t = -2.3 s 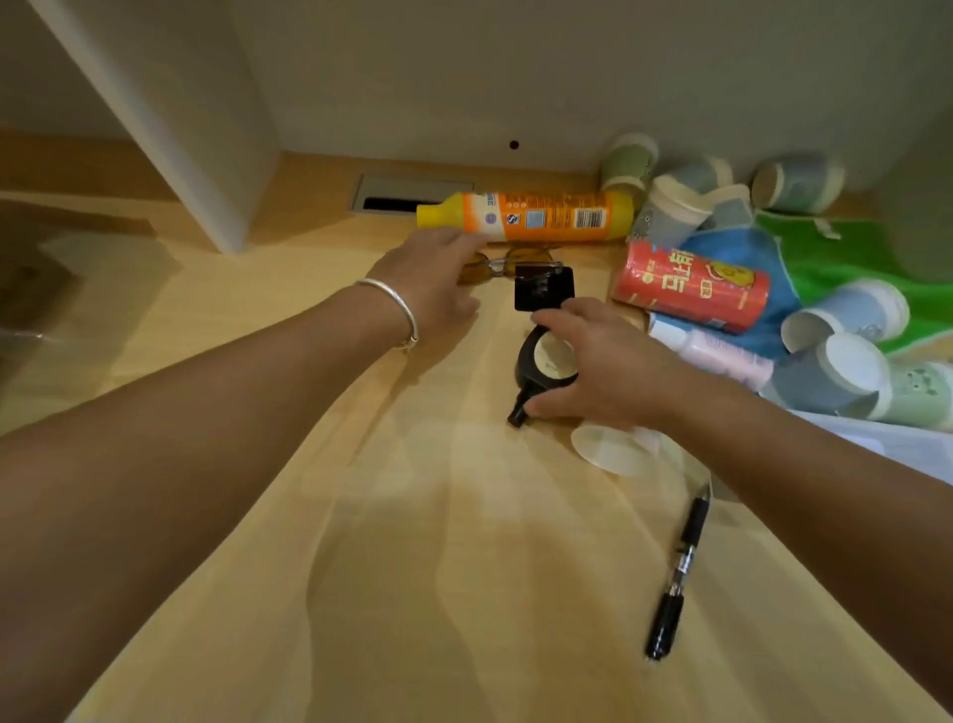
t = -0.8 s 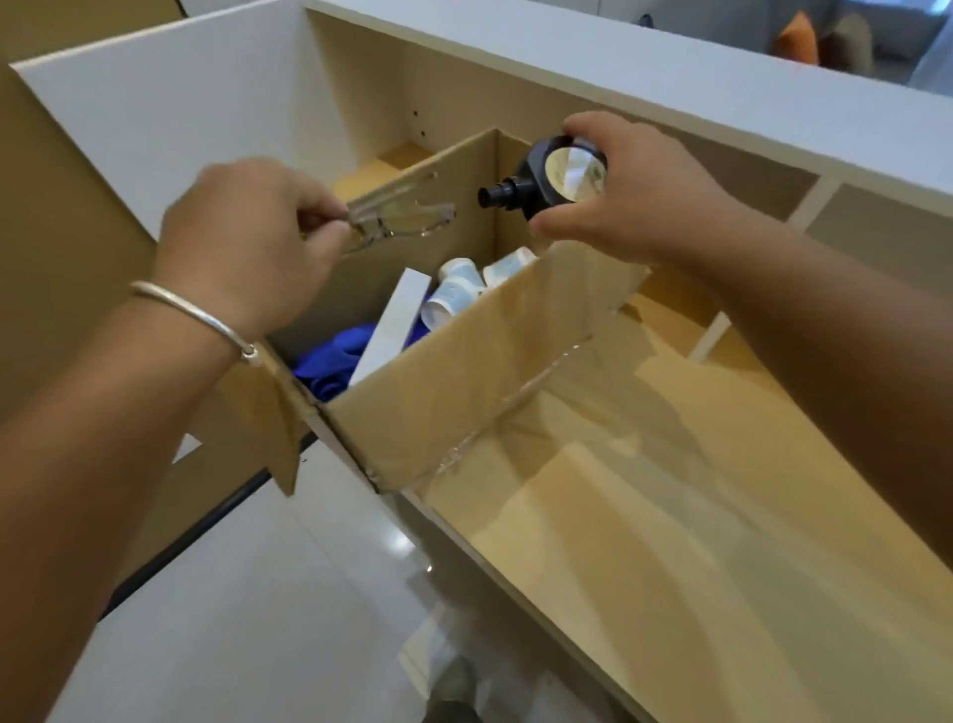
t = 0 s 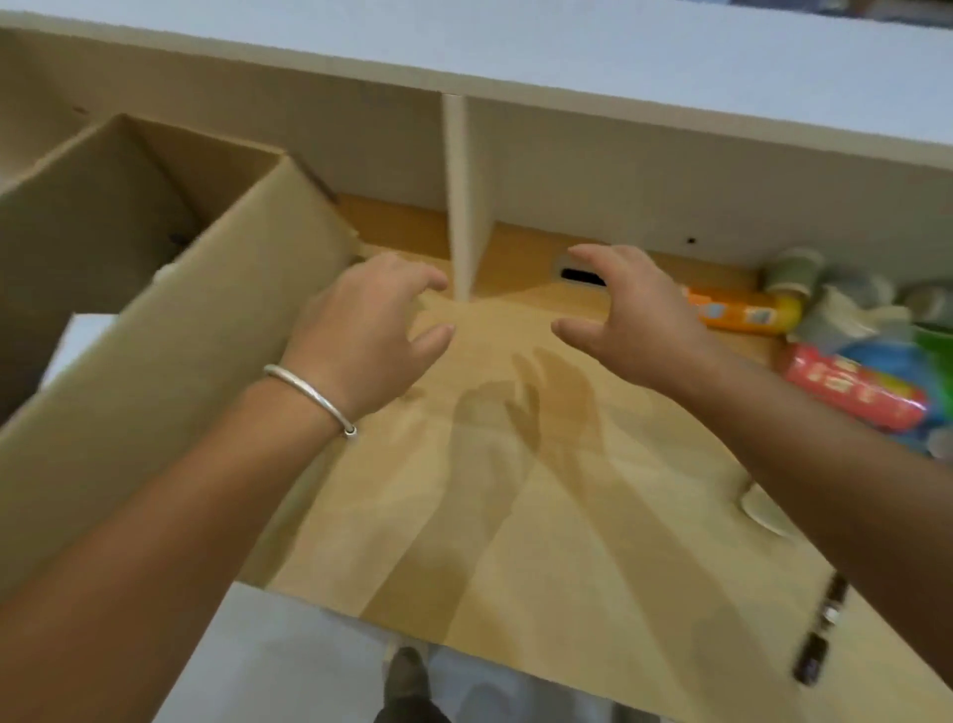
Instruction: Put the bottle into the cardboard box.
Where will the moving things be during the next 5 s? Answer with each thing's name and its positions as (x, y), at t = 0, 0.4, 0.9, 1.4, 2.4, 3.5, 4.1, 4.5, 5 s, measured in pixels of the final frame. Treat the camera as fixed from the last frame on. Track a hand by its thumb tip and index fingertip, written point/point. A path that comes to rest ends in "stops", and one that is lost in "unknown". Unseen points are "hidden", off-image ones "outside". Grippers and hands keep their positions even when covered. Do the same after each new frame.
blue paper cup: (771, 507) (771, 507) (779, 500) (677, 449) (115, 294) (396, 452) stops
small pink bottle: (912, 455) (912, 455) (860, 449) (749, 411) (267, 212) (397, 362) stops
cardboard box: (156, 328) (156, 328) (156, 328) (156, 328) (156, 328) (211, 354) (331, 462) (411, 563) (441, 568)
left hand: (453, 323)/(443, 283) (701, 439)/(686, 348) (865, 543)/(831, 443) (733, 484)/(719, 394) outside (150, 465)/(170, 441) (326, 633)/(341, 597) (563, 654)/(536, 622) (828, 516)/(820, 416)
right hand: (553, 316)/(572, 238) (826, 450)/(842, 388) (876, 484)/(885, 439) (786, 443)/(794, 407) (66, 235)/(78, 177) (236, 367)/(308, 366) (480, 501)/(466, 460) (723, 523)/(710, 436) (872, 498)/(868, 419)

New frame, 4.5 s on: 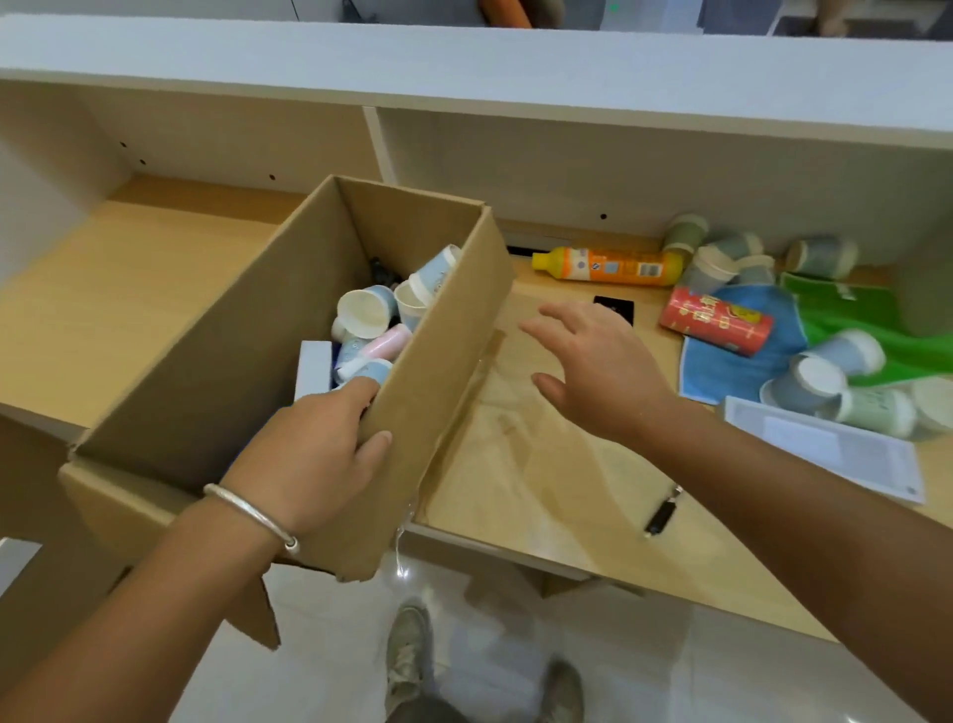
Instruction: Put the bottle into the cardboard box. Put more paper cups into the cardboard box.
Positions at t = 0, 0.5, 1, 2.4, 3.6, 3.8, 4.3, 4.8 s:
yellow and orange bottle: (610, 267) (610, 267) (610, 267) (685, 94) (278, 390) (289, 406) (314, 378) (314, 378)
red can: (716, 321) (716, 321) (698, 325) (667, 182) (369, 286) (375, 303) (393, 300) (416, 295)
blue paper cup: (707, 271) (707, 271) (707, 271) hidden hidden hidden hidden (637, 288)
left hand: (393, 426)/(382, 414) (607, 368)/(602, 301) (605, 312)/(606, 256) (635, 216)/(617, 195) (288, 375)/(247, 386) (294, 386)/(258, 390) (445, 279)/(428, 228) (647, 296)/(632, 246)
right hand: (531, 373)/(521, 315) (667, 370)/(668, 315) (703, 335)/(712, 289) (662, 212)/(657, 103) (379, 307)/(322, 255) (383, 315)/(333, 264) (517, 255)/(507, 199) (742, 280)/(735, 232)

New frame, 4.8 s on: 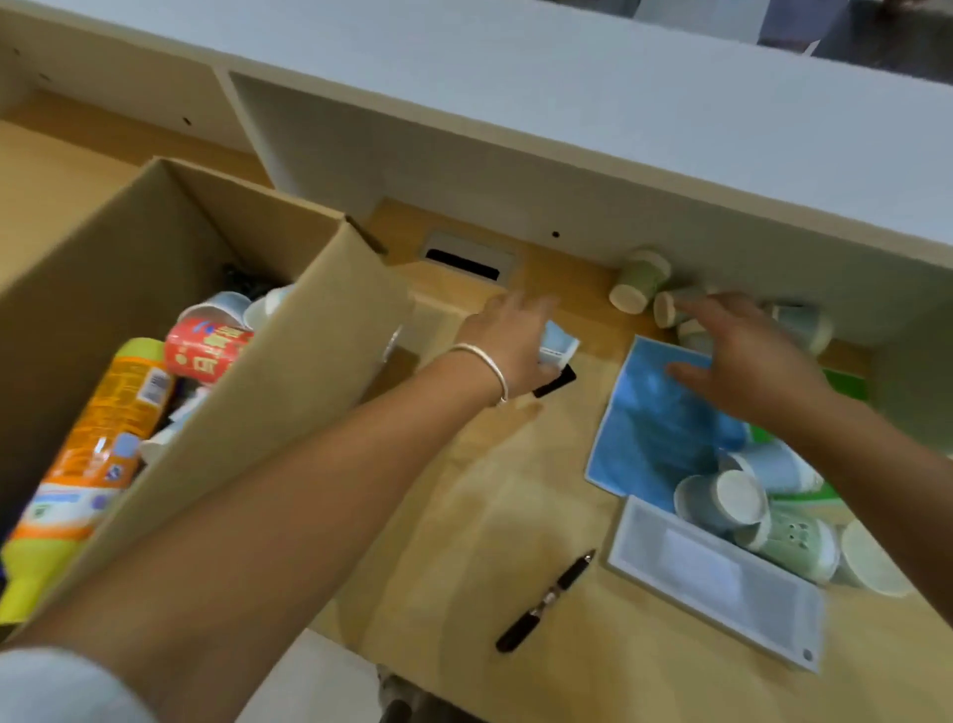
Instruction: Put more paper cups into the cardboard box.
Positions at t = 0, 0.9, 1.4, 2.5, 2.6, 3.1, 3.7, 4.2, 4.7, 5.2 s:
blue paper cup: (554, 346) (547, 341) (475, 322) (26, 478) stops
blue paper cup: (679, 307) (656, 306) (578, 299) (236, 277) stops
blue paper cup: (695, 334) hidden hidden hidden hidden (694, 338) (689, 336) (639, 320) (343, 260) (200, 336)
green paper cup: (640, 280) (640, 280) (640, 280) (640, 280) (640, 280) (640, 280) (629, 268) (548, 296) (132, 387) outside
left hand: (555, 365)/(553, 297) (563, 358)/(556, 289) (485, 348)/(470, 253) (180, 379)/(149, 258) (291, 353)/(272, 246) (629, 297)/(618, 238) (638, 288)/(608, 236) (563, 332)/(532, 272) (98, 464)/outside outside
right hand: (670, 368)/(677, 303) (642, 317)/(660, 291) (554, 299)/(570, 269) (300, 248)/(320, 195) (419, 264)/(441, 216) (679, 348)/(702, 313) (681, 340)/(689, 300) (628, 329)/(639, 267) (266, 294)/(250, 175) (69, 318)/(59, 208)

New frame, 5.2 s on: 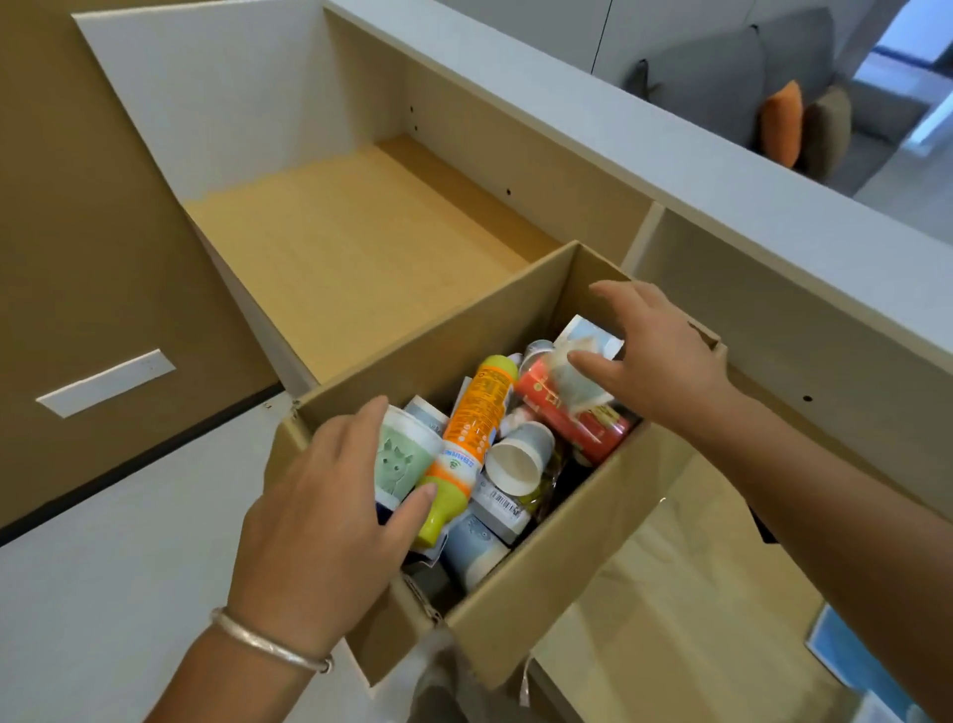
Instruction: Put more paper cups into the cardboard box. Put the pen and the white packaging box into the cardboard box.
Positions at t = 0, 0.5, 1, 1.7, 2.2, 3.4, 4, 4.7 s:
blue paper cup: (578, 380) (520, 343) stops
green paper cup: (399, 456) (379, 472) (379, 472) (379, 472) (379, 472) (379, 472) hidden hidden
black pen: outside outside outside (700, 692) (500, 518) hidden hidden hidden
white packaging box: outside outside outside outside (840, 479) (591, 327) stops
left hand: (439, 486)/(393, 395) (659, 567)/(631, 463) outside/(777, 691) outside (511, 569)/(511, 557) (622, 514)/(613, 458) outside/(926, 651) outside
right hand: (570, 349)/(593, 278) (797, 478)/(822, 407) outside outside/(870, 665) (802, 460)/(813, 378) (781, 456)/(797, 389) outside outside

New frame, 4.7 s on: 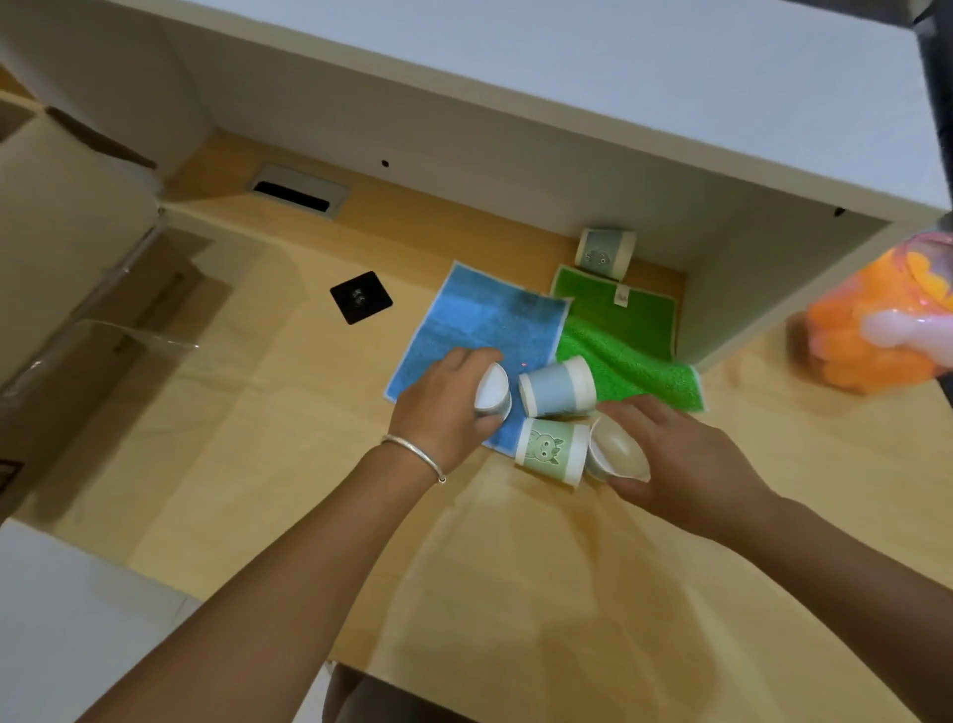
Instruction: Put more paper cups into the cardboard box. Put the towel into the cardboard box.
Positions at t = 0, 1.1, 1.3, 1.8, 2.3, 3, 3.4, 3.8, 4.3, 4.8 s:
blue paper cup: (490, 392) outside outside outside stops
blue paper cup: (557, 389) (557, 389) (557, 389) (557, 389) (557, 389) (557, 392) (502, 362) outside outside outside
green paper cup: (552, 449) (552, 449) (552, 449) (552, 449) (552, 449) (527, 444) (370, 421) outside outside outside
pale paper cup: (615, 450) outside outside stops
left hand: (499, 411)/(498, 352) outside outside outside (451, 471)/(430, 377) (547, 469)/(521, 396) (370, 460)/(330, 361) outside outside outside
right hand: (607, 480)/(596, 402) outside outside outside (573, 381)/(590, 293) (568, 419)/(551, 345) (517, 399)/(505, 334) outside outside (47, 237)/(71, 132)

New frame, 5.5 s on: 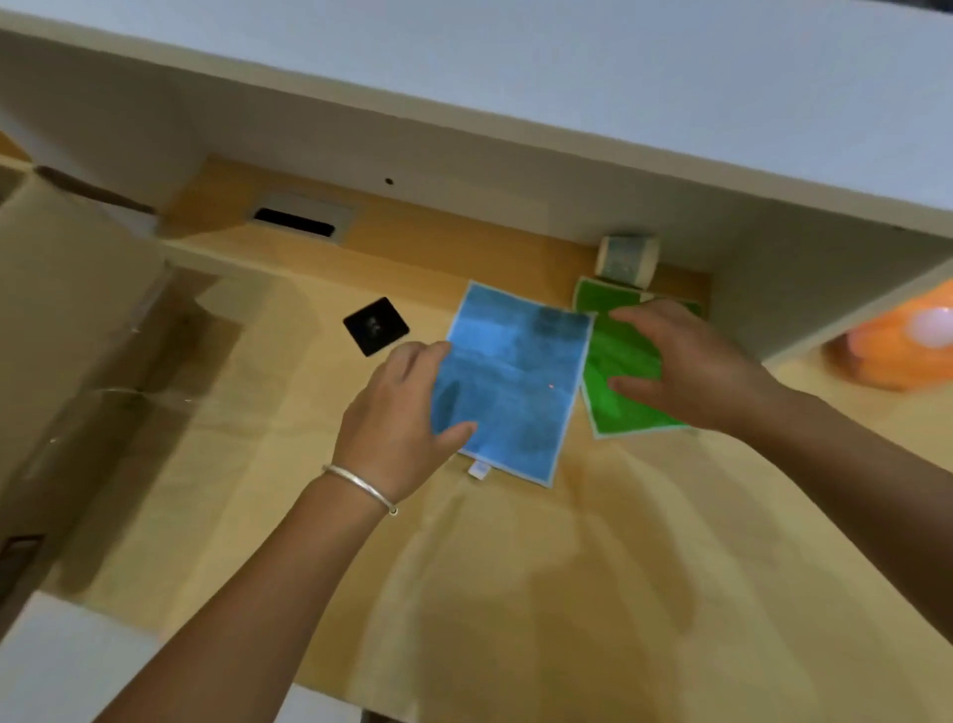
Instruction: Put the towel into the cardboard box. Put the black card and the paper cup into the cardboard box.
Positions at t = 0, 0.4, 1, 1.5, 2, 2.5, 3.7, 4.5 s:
blue paper cup: (627, 259) (627, 259) (627, 259) (627, 259) hidden hidden (618, 259) (526, 342)
blue towel: (509, 380) (511, 379) (489, 396) (219, 376) outside outside hidden hidden
green towel: (628, 362) (636, 360) (595, 358) (318, 239) outside outside hidden hidden
black card: (375, 325) (375, 325) (375, 325) (375, 325) (375, 325) (375, 325) (401, 327) (370, 429)
left hand: (474, 422)/(450, 340) (539, 423)/(523, 341) (458, 425)/(485, 408) (140, 401)/(190, 360) outside outside (427, 339)/(406, 275) (384, 427)/(343, 381)
right hand: (611, 384)/(611, 311) (625, 389)/(624, 320) (635, 364)/(610, 341) (389, 240)/(356, 210) outside outside (614, 293)/(615, 236) (521, 366)/(519, 310)

